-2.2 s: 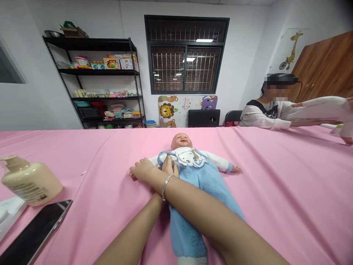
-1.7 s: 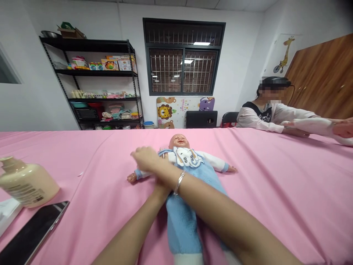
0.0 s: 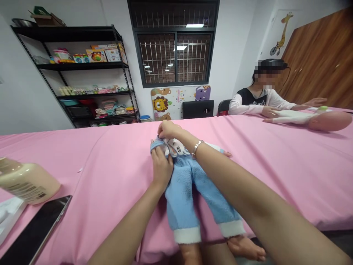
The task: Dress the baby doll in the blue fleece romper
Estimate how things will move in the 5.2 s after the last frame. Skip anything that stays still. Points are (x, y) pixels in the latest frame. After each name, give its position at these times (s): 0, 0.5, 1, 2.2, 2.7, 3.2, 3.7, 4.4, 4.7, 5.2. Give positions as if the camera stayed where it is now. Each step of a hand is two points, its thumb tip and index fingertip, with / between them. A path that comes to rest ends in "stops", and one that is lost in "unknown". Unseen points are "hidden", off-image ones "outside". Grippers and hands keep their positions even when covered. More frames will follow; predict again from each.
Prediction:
left hand: (168, 155)/(160, 141) (165, 158)/(165, 155) (169, 162)/(173, 157) (161, 152)/(158, 159) (160, 150)/(158, 154) (162, 155)/(162, 158) (194, 152)/(198, 151) (193, 144)/(193, 145) (199, 143)/(200, 137) (202, 143)/(204, 132)
right hand: (160, 137)/(158, 136) (154, 150)/(168, 150) (153, 135)/(155, 133) (199, 150)/(200, 155) (202, 156)/(201, 154) (205, 145)/(207, 146) (204, 145)/(205, 147) (214, 151)/(217, 145) (212, 139)/(228, 127) (201, 148)/(196, 144)

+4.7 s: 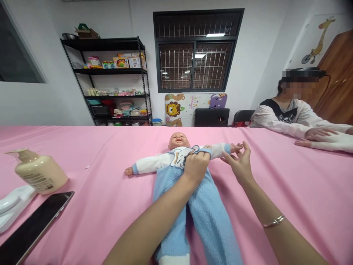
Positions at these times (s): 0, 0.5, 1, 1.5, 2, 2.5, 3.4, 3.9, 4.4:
baby doll in white top with blue cuffs: (181, 169) (181, 170) (180, 171) (178, 167) (179, 166) (185, 167) (186, 167) (186, 167) (190, 166)
blue fleece romper: (194, 193) (193, 194) (194, 192) (181, 182) (187, 184) (188, 184) (187, 186) (188, 187) (192, 187)
left hand: (207, 156)/(208, 150) (211, 157)/(213, 146) (202, 162)/(202, 160) (204, 161)/(204, 158) (203, 147)/(194, 131) (178, 157)/(172, 165) (165, 158)/(163, 163) (162, 177)/(168, 174) unknown
right hand: (223, 154)/(243, 142) (209, 162)/(204, 157) (206, 163)/(205, 158) (202, 148)/(202, 151) unknown

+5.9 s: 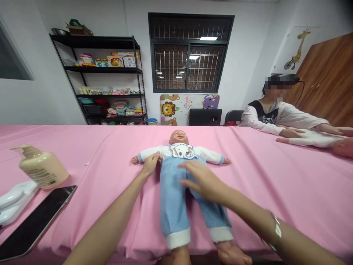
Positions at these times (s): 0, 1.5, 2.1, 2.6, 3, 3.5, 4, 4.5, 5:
left hand: (160, 153)/(163, 160) (154, 161)/(157, 152) (174, 158)/(175, 152) (179, 163)/(179, 152) (166, 154)/(165, 153) (170, 158)/(170, 158) stops
right hand: (182, 181)/(179, 170) (198, 154)/(197, 158) (198, 153)/(196, 154) (197, 155)/(191, 151) (200, 157)/(200, 162) (198, 157)/(198, 162) stops

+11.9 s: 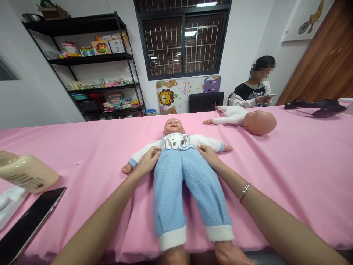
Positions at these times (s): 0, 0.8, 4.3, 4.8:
baby doll in white top with blue cuffs: (178, 151) (178, 151) (151, 142) (163, 142)
blue fleece romper: (183, 171) (183, 171) (154, 165) (167, 167)
right hand: (196, 149)/(197, 153) (196, 149)/(196, 153) (168, 134)/(171, 143) (151, 133)/(151, 134)

